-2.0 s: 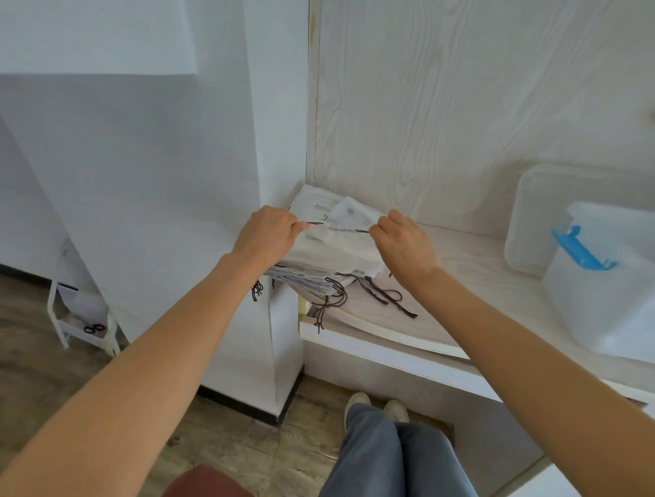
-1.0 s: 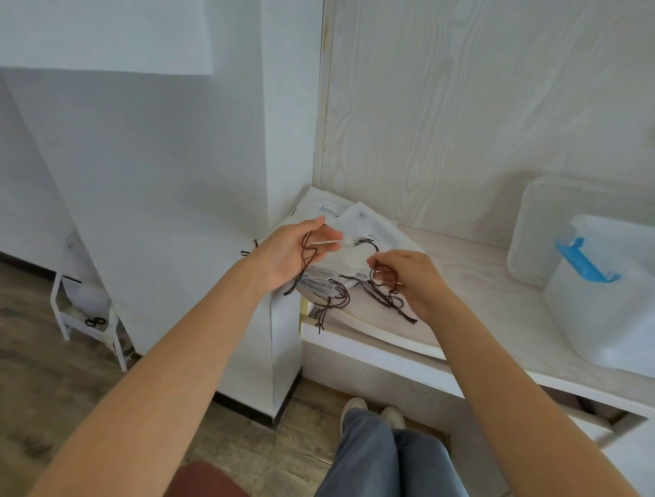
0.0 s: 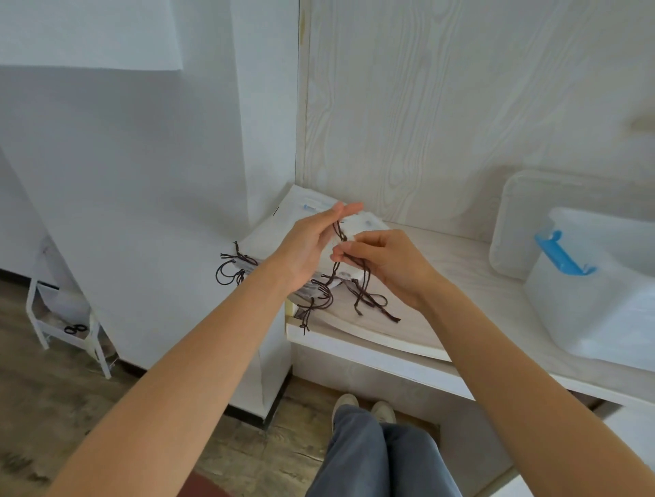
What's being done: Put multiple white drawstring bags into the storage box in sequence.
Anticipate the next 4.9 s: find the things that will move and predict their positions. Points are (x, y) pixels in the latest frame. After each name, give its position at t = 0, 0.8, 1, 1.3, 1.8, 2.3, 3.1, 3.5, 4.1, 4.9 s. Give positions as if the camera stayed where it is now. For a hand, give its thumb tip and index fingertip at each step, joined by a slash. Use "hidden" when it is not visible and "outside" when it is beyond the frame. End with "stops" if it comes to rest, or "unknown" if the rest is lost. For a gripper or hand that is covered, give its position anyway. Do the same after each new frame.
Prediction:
white drawstring bag: (360, 238) (367, 253) (359, 252) (357, 253) (353, 249) (357, 265) (367, 265) (368, 255) (354, 258) (354, 258)
left hand: (343, 206)/(366, 209) (332, 218)/(341, 224) (320, 223)/(320, 227) (308, 216)/(304, 226) (289, 217)/(285, 225) (328, 200)/(323, 217) (350, 178)/(342, 189) (330, 172)/(330, 171) (318, 213)/(332, 209) (337, 218)/(341, 211)
right hand: (340, 247)/(334, 253) (345, 250)/(348, 256) (355, 232)/(356, 241) (375, 229)/(371, 231) (382, 228)/(380, 224) (359, 221)/(348, 214) (340, 229)/(332, 235) (345, 220)/(340, 227) (341, 224)/(339, 220) (342, 218)/(337, 223)

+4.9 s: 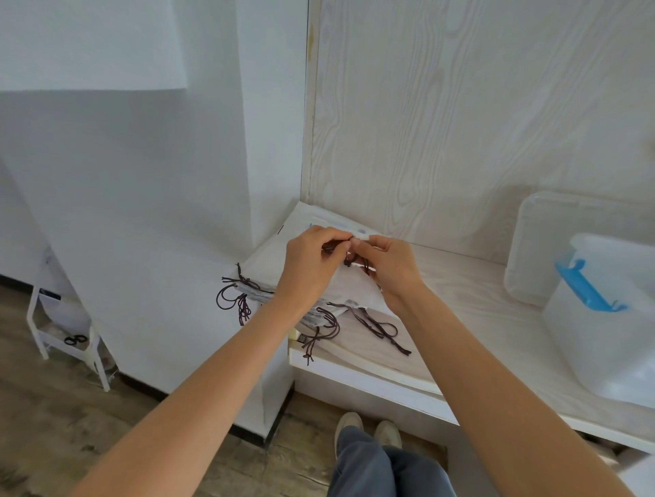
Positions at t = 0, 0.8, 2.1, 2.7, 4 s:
white drawstring bag: (363, 286) (377, 289) (378, 282) (384, 286) (635, 207)
left hand: (346, 243)/(349, 235) (347, 249)/(349, 243) (319, 236)/(320, 233) (336, 235)/(339, 234) (562, 201)/(581, 247)
right hand: (350, 242)/(346, 248) (357, 242)/(355, 250) (374, 243)/(383, 257) (382, 234)/(383, 244) outside

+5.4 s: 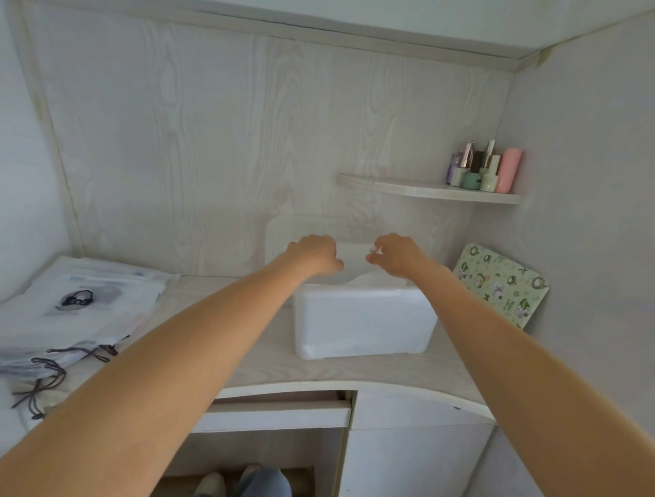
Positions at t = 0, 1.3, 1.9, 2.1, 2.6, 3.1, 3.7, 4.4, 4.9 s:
white drawstring bag: (84, 306) (84, 306) (94, 303) (93, 303) (88, 306) (94, 311) (105, 311) (104, 319) (98, 316)
left hand: (340, 261)/(331, 253) (68, 303)/(83, 315) (61, 323)/(72, 310) (67, 306)/(80, 299) (25, 304)/(30, 296) (30, 302)/(29, 298) (4, 297)/(14, 292) (60, 303)/(40, 305) outside/(26, 299)
right hand: (367, 254)/(375, 249) (55, 345)/(81, 323) (94, 301)/(100, 299) (78, 318)/(95, 299) (115, 301)/(116, 313) (138, 298)/(125, 303) (151, 278)/(135, 277) (142, 297)/(142, 298) (150, 298)/(144, 306)

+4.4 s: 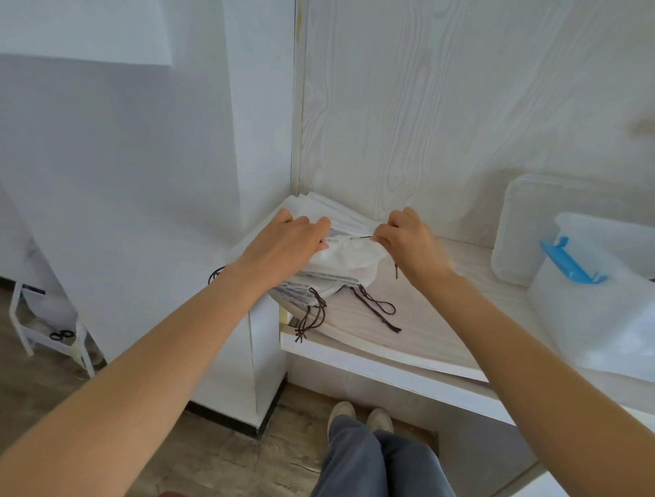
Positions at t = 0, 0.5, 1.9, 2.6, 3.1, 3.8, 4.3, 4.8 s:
left hand: (327, 238)/(316, 237) (269, 241)/(298, 228) (341, 214)/(357, 219) (356, 232)/(372, 234) (319, 228)/(318, 221) (324, 209)/(321, 227) (297, 223)/(298, 237) (324, 218)/(327, 239)
right hand: (383, 244)/(388, 247) (396, 248)/(399, 258) (338, 259)/(340, 265) (345, 276)/(343, 276) (366, 261)/(368, 266) (364, 257)/(375, 267) (389, 234)/(394, 234) (359, 222)/(354, 228)

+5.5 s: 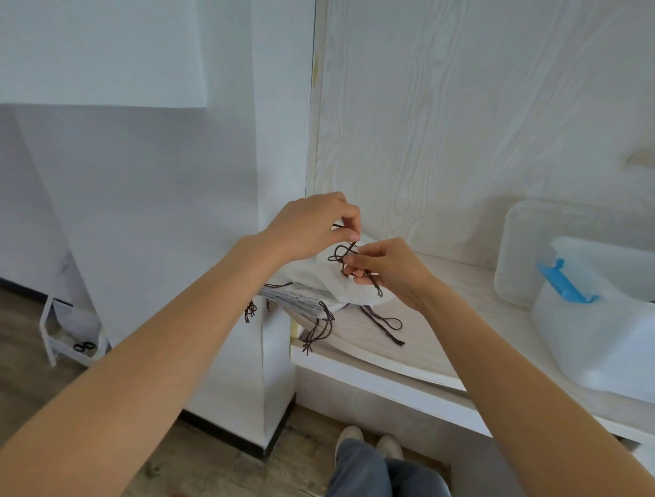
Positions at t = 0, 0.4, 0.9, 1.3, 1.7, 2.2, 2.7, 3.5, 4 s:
left hand: (358, 231)/(356, 234) (355, 228)/(354, 226) (341, 244)/(343, 244) (335, 247)/(343, 247) (337, 243)/(345, 240) (351, 250)/(352, 242) (340, 245)/(345, 246) stops
right hand: (344, 260)/(343, 266) (349, 242)/(338, 259) (354, 238)/(344, 253) (346, 251)/(341, 255) (346, 248)/(349, 251) (349, 244)/(352, 250) (359, 250)/(358, 247) (344, 256)/(348, 261) (362, 248)/(376, 261)

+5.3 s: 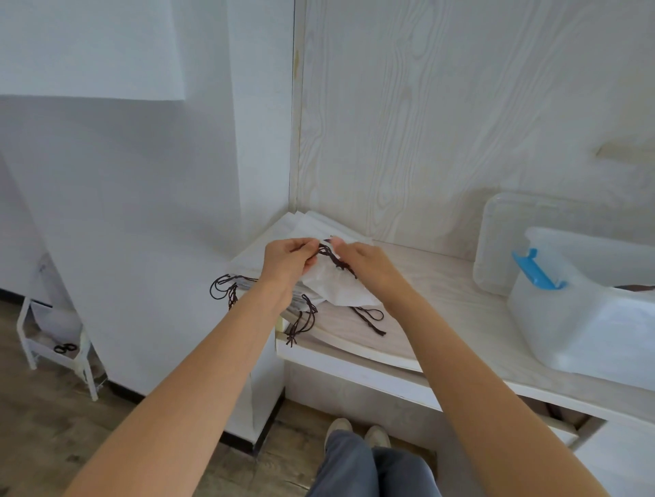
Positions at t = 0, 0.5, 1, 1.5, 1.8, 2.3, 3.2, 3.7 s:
white drawstring bag: (343, 280) (381, 251) (491, 219) (611, 235) (616, 275) (605, 289) (639, 293) (639, 293)
left hand: (316, 242)/(318, 242) (347, 215)/(335, 232) (458, 199)/(483, 240) outside/(567, 182) outside/(586, 222) (627, 297)/(600, 261) (354, 211)/(356, 211) (326, 252)/(324, 252)
right hand: (329, 242)/(333, 265) (405, 197)/(399, 197) (596, 178)/(573, 176) outside outside outside/(648, 268) (389, 244)/(388, 220) (346, 270)/(342, 275)

